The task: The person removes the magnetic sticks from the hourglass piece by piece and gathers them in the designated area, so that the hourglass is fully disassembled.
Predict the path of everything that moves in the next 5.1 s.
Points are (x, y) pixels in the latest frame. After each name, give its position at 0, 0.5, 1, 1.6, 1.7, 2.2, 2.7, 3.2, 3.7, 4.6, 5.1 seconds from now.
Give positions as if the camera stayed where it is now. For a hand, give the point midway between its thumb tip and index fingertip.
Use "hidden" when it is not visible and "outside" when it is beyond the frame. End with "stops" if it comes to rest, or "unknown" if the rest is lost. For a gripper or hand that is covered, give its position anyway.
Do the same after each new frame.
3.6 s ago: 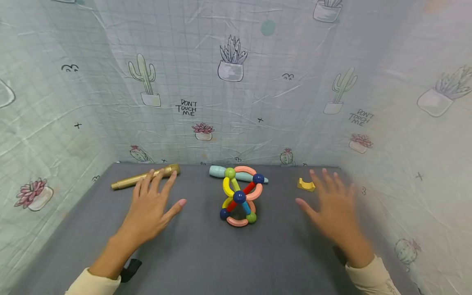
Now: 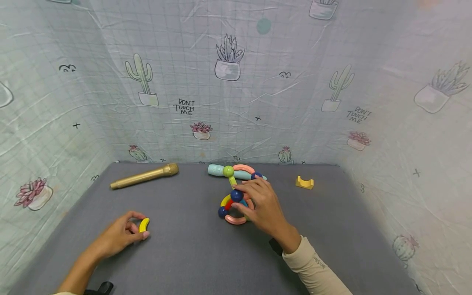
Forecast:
dark blue magnetic ball: (237, 196) (237, 196) (237, 196) (237, 196) (237, 196) (237, 195) (237, 195) (232, 189) (199, 181) (173, 181) (174, 183)
left hand: (144, 226) (143, 224) (168, 199) (218, 188) (226, 191) (241, 199) (240, 198) (234, 192) (201, 182) (172, 181) (173, 181)
right hand: (231, 198) (237, 192) (247, 183) (247, 185) (245, 191) (242, 198) stops

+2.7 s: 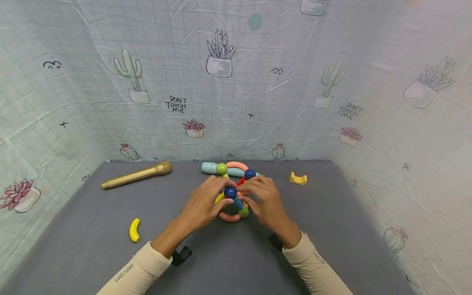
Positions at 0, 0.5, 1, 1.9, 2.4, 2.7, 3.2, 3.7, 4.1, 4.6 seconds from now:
dark blue magnetic ball: (230, 193) (225, 187) (192, 179) (166, 180) stops
left hand: (233, 196) (227, 190) (194, 180) (165, 180) (166, 180) (178, 168) (218, 160) (228, 165) stops
right hand: (236, 195) (235, 195) (236, 196) (236, 196) (237, 196) (237, 196) (237, 197) (235, 201) (226, 199) (226, 201)

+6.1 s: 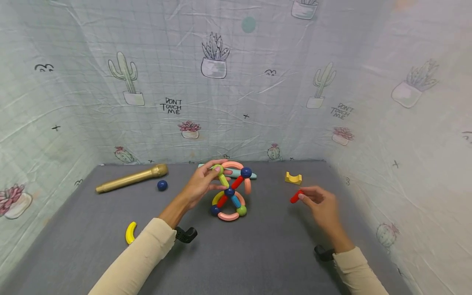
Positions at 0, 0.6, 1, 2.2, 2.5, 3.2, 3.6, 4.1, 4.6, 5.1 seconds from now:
short red magnetic stick: (296, 197) (314, 206) (311, 210) stops
pink curved magnetic stick: (248, 186) (248, 186) (248, 186) (248, 186) (248, 186) (248, 185) (247, 188) (224, 198) (172, 209) (119, 225)
left hand: (223, 165) (223, 164) (222, 163) (220, 163) (225, 174) (247, 186) (247, 185) (226, 196) (174, 207) (122, 222)
right hand: (298, 194) (315, 204) (311, 196) (237, 160) (238, 159) (239, 159) (237, 159) (237, 159) stops

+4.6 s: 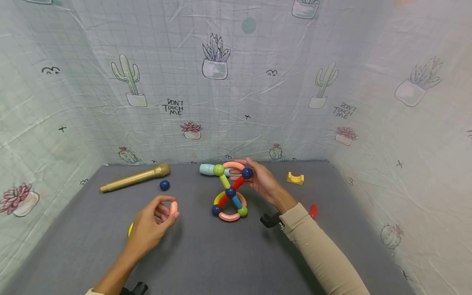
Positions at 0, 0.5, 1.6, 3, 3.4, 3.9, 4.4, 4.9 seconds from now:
pink curved magnetic stick: (173, 209) (122, 224) hidden (118, 237) stops
green magnetic ball: (219, 170) (219, 170) (219, 170) (217, 170) (200, 168) (158, 177) (149, 185) hidden
left hand: (176, 207) (125, 221) (159, 195) (219, 171) (202, 168) (158, 177) (148, 185) (157, 174)
right hand: (238, 160) (236, 162) (225, 165) stops

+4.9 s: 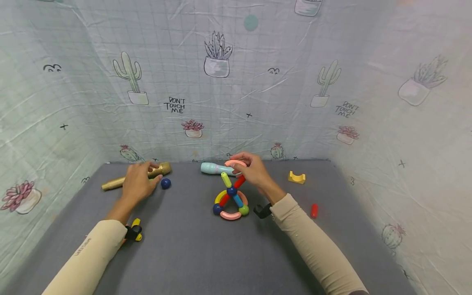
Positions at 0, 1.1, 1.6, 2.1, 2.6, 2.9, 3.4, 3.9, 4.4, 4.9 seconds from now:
pink curved magnetic stick: (235, 163) (232, 163) (233, 164) (232, 162) (205, 169) (185, 188) (163, 217) (156, 228) stops
left hand: (158, 172) (229, 162) (228, 163) (231, 161) (202, 168) (181, 187) (160, 212) (155, 222) (178, 204) (217, 184)
right hand: (229, 162) (231, 155) (243, 165) (242, 170) (242, 169) (243, 170) (243, 169) (241, 171) stops

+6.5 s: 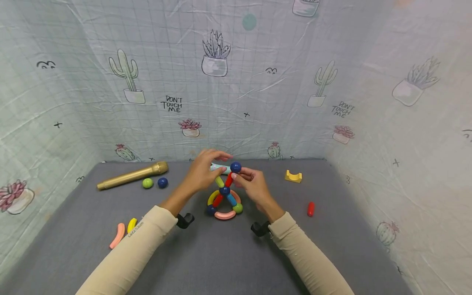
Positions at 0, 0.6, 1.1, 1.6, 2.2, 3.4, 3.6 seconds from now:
dark blue magnetic ball: (235, 167) (232, 164) (191, 161) (142, 175) (135, 187) stops
left hand: (228, 164) (232, 165) (191, 163) (141, 177) (134, 187) (223, 186) (224, 186)
right hand: (231, 172) (230, 174) (228, 175) (226, 179) stops

